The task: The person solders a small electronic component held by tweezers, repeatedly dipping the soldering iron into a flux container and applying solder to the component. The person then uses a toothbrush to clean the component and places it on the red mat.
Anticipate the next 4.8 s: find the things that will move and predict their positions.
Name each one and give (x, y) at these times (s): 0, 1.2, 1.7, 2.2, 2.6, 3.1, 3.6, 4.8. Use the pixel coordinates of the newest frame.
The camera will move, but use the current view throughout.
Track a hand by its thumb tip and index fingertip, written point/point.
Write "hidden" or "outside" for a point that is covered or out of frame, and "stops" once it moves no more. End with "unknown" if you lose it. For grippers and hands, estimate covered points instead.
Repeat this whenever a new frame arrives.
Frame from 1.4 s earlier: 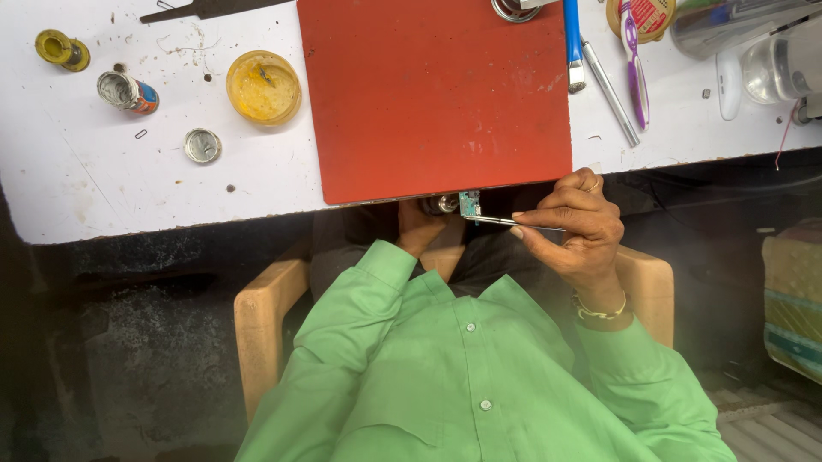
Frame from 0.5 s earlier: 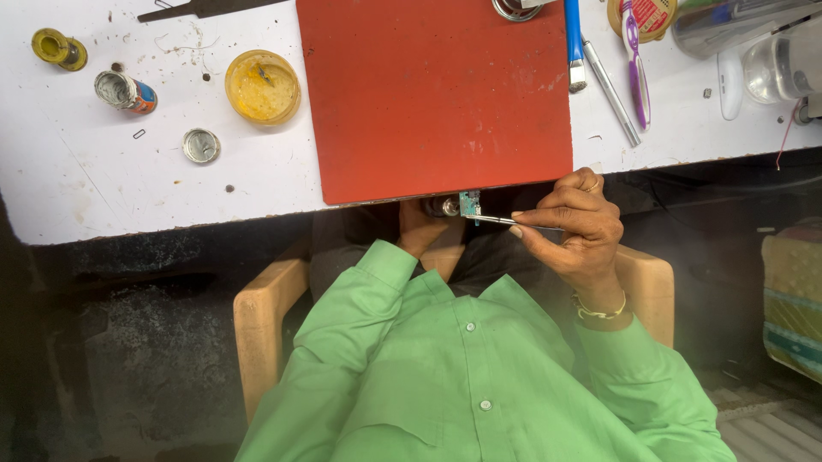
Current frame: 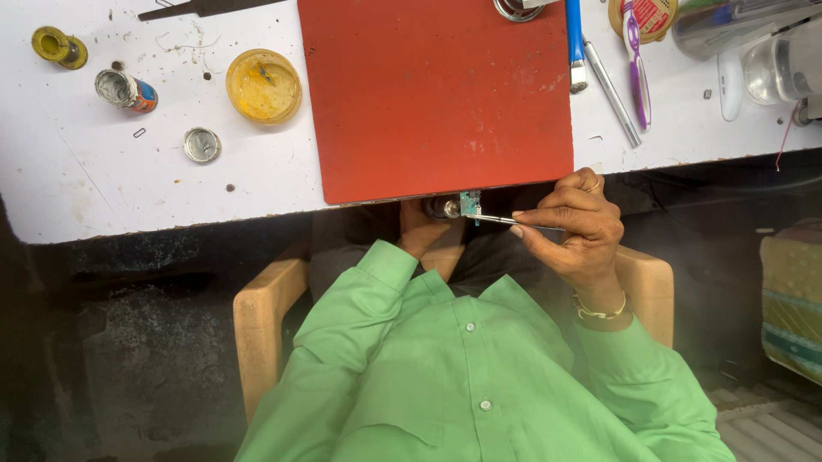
right hand: (515, 230)/(521, 216) (515, 229)/(522, 214) (514, 231)/(521, 217) (516, 231)/(523, 217) (516, 229)/(526, 214) (511, 214)/(521, 200) stops

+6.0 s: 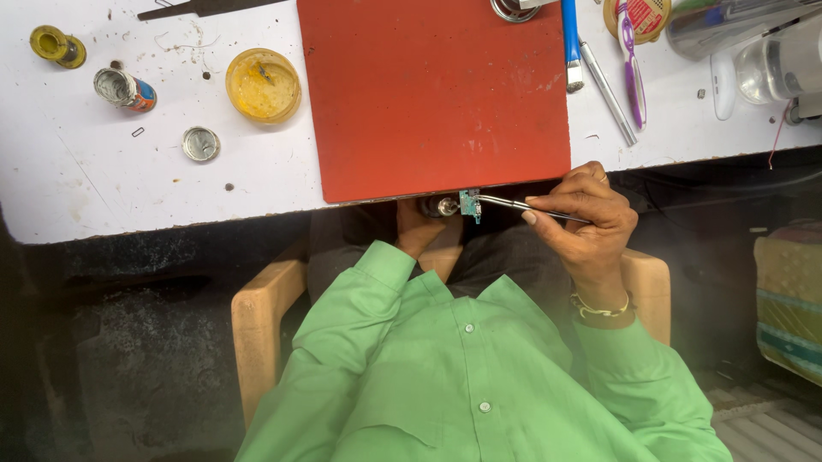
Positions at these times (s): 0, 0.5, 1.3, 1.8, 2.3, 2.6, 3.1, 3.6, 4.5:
metal tweezers: (530, 208) (524, 223) stops
right hand: (524, 215)/(534, 198) (518, 228)/(527, 213) stops

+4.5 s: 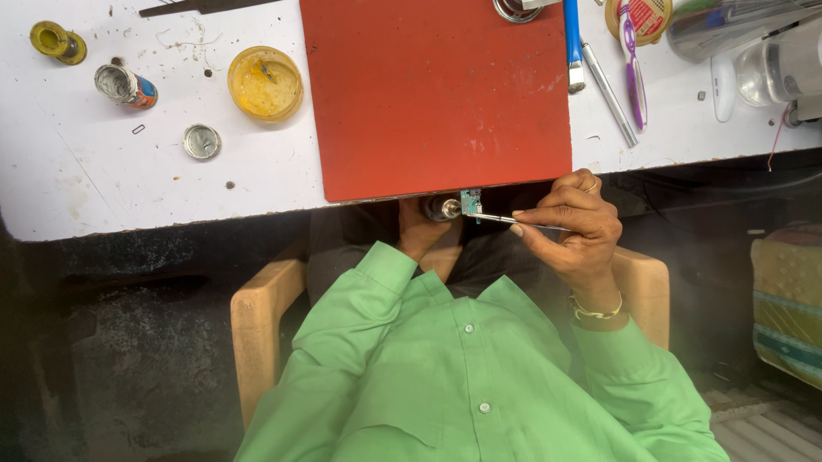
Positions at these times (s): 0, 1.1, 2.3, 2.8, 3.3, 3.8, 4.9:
metal tweezers: (518, 222) (526, 205) (525, 205) (525, 205) (525, 204) (533, 182) hidden
hot air gun with metal nozzle: (443, 207) (441, 204) (440, 200) (440, 202) (440, 203) (438, 203) (418, 196)
left hand: (457, 205)/(441, 179) (451, 209)/(437, 178) (461, 199)/(439, 171) (459, 202)/(439, 174) (454, 206)/(443, 181) (458, 198)/(442, 175) (442, 185)/(429, 174)
right hand: (515, 228)/(521, 214) (518, 210)/(528, 192) (515, 210)/(526, 194) (516, 211)/(525, 195) (515, 211)/(525, 195) (524, 187)/(536, 165) (290, 54)/(294, 55)

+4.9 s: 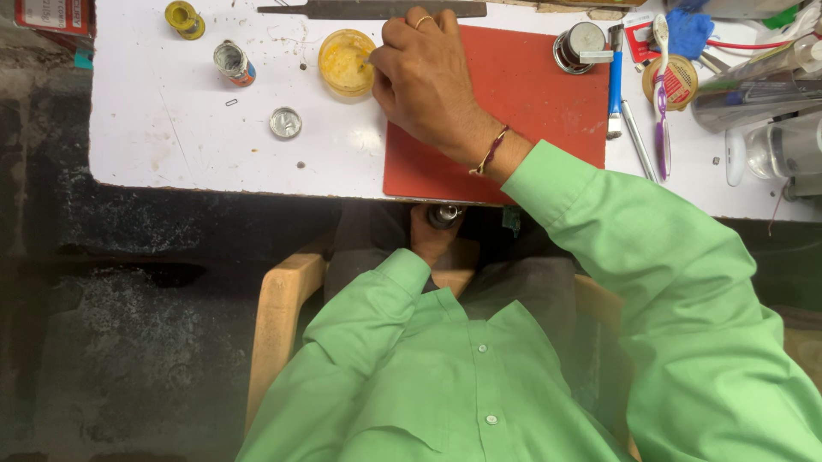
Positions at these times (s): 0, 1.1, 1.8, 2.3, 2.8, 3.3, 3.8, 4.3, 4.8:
hot air gun with metal nozzle: (444, 214) (468, 225) (467, 219) stops
left hand: (469, 208)/(458, 195) (479, 225)/(471, 204) stops
right hand: (378, 66)/(382, 68) (550, 251)/(556, 235) (551, 242)/(556, 229) stops

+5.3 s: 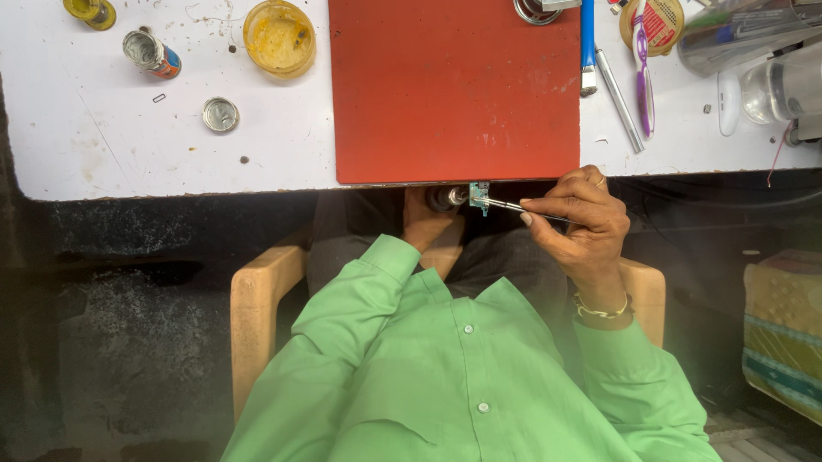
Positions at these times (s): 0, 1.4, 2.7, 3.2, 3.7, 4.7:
metal tweezers: (529, 210) (533, 209) (532, 208) (532, 207) (530, 207) outside
right hand: (523, 216)/(527, 202) (525, 213)/(531, 199) (523, 213)/(532, 198) (525, 212)/(531, 197) (524, 212)/(530, 196) outside

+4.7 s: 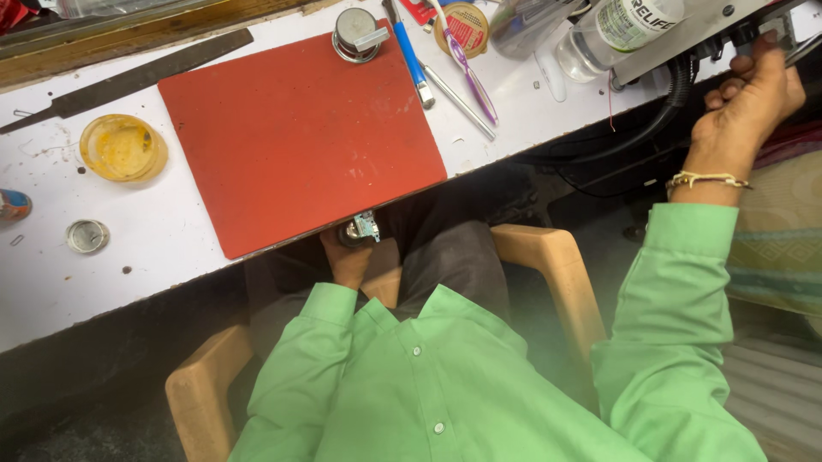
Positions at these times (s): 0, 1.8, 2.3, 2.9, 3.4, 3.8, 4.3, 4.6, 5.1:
metal tweezers: (794, 56) (673, 156) (501, 180) (432, 223) (420, 227) (415, 224) stops
right hand: (778, 19)/(762, 43) (711, 121)/(696, 123) (497, 189)/(505, 168) (431, 232)/(426, 211) (418, 233)/(412, 218) (413, 228)/(407, 215) stops

